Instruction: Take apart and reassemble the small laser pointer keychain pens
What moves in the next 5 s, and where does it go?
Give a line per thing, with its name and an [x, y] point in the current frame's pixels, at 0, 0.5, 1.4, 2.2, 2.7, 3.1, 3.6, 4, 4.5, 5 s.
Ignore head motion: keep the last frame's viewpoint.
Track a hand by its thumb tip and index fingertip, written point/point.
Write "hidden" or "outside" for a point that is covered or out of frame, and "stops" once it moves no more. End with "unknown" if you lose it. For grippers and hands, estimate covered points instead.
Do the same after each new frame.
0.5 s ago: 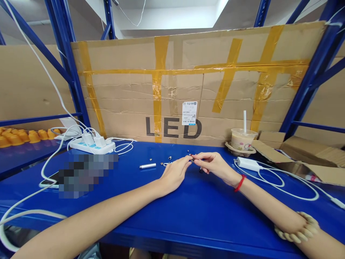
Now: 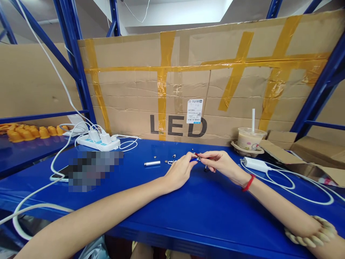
left hand: [196, 162]/[198, 161] [197, 166]/[197, 168] [197, 162]/[199, 162] [196, 161]/[200, 159] [197, 161]/[200, 163] [195, 160]/[197, 159] [194, 159]/[196, 164] [195, 161]/[198, 163] [198, 164]/[198, 167] [198, 165]/[198, 167]
right hand: [200, 161]/[198, 159] [201, 167]/[199, 166] [199, 159]/[200, 164] [198, 155]/[202, 167] [197, 157]/[200, 168] [199, 155]/[198, 156] [198, 159]/[195, 156] [199, 160]/[196, 158] [202, 164]/[201, 163] [203, 164]/[202, 163]

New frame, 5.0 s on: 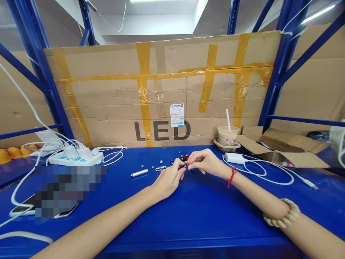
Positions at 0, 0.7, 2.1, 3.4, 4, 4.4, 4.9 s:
left hand: [184, 168]/[184, 170] [183, 166]/[186, 166] [184, 167]/[187, 165] [183, 167]/[188, 160] [183, 166]/[187, 158] [182, 166]/[185, 160] [180, 164]/[184, 161]
right hand: [187, 167]/[187, 166] [186, 165]/[187, 165] [184, 167]/[190, 169] [183, 163]/[190, 168] stops

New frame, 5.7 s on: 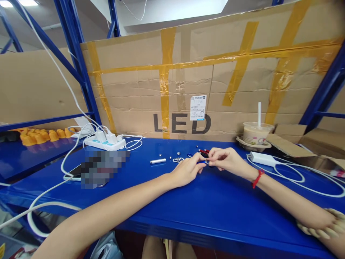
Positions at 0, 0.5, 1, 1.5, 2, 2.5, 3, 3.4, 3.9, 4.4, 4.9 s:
blue laser pointer barrel: [203, 162] [201, 162] [200, 160] [201, 160] [200, 160] [197, 158] [197, 156] [198, 156] [201, 157] [200, 161] [199, 160]
small silver pointer cap: [207, 162] [205, 162] [205, 159] [204, 157] [203, 155] [202, 154] [202, 154] [203, 155] hidden hidden hidden
left hand: [205, 164]/[205, 165] [205, 164]/[204, 164] [205, 162]/[205, 158] [205, 162]/[206, 159] [205, 161]/[206, 158] [202, 159]/[204, 157] [200, 155]/[203, 159] [202, 156]/[203, 160] [203, 157]/[203, 162] [204, 162]/[204, 165] [204, 160]/[205, 163]
right hand: [208, 164]/[212, 166] [205, 160]/[208, 164] [207, 158]/[205, 162] [205, 157]/[209, 163] [204, 157]/[205, 161] [203, 154]/[200, 155] [203, 155]/[198, 152] [204, 156]/[198, 153] [204, 156]/[199, 155] [203, 161]/[201, 160] [201, 157]/[204, 160]

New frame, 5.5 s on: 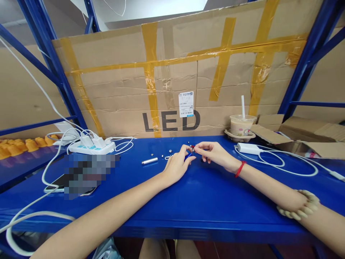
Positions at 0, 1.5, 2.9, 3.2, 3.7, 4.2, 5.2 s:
small silver pointer cap: [193, 150] [194, 150] [196, 156] [195, 155] [193, 153] [192, 150] [196, 156]
left hand: [194, 156]/[193, 152] [192, 151]/[195, 153] [193, 157]/[194, 158] [193, 156]/[197, 154] [192, 155]/[196, 150] [189, 152]/[194, 151] [193, 158]/[194, 160]
right hand: [193, 149]/[193, 151] [196, 152]/[193, 149] [196, 157]/[198, 159] [195, 154]/[198, 158] [193, 151]/[200, 157] [194, 151]/[193, 151] [195, 156]/[203, 159]

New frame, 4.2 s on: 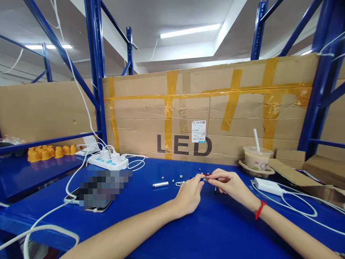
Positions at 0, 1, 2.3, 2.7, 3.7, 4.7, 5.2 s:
blue laser pointer barrel: [203, 179] [206, 187] [203, 182] [207, 187] [206, 188] [207, 184] [204, 182]
small silver pointer cap: [206, 180] [211, 187] [207, 181] [211, 189] hidden hidden hidden
left hand: [203, 182]/[208, 181] [207, 188]/[208, 191] [204, 183]/[207, 187] [208, 188]/[211, 192] [208, 191]/[209, 190] [210, 188]/[214, 182] [206, 183]/[209, 184]
right hand: [209, 181]/[207, 180] [210, 187]/[217, 191] [209, 184]/[209, 183] [211, 191]/[214, 192] [209, 189]/[216, 194] [209, 183]/[214, 189] [207, 182]/[208, 181]

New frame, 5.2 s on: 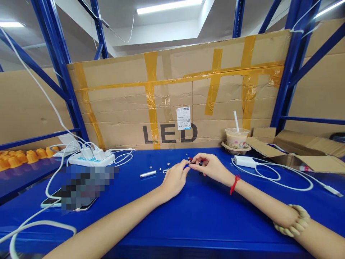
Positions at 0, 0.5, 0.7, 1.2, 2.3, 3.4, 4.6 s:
blue laser pointer barrel: [187, 165] [187, 167] [188, 168] [186, 167] [187, 168] [186, 171] [185, 173]
left hand: [189, 166]/[192, 167] [189, 167]/[190, 172] [188, 168]/[189, 175] [187, 168]/[189, 169] [189, 168]/[191, 169] [188, 170]/[189, 171] [190, 174]/[191, 173]
right hand: [190, 165]/[192, 164] [191, 167]/[192, 168] [191, 168]/[192, 168] [191, 167]/[193, 168] [190, 167]/[192, 168] [193, 172]/[193, 173] [232, 158]/[229, 153]

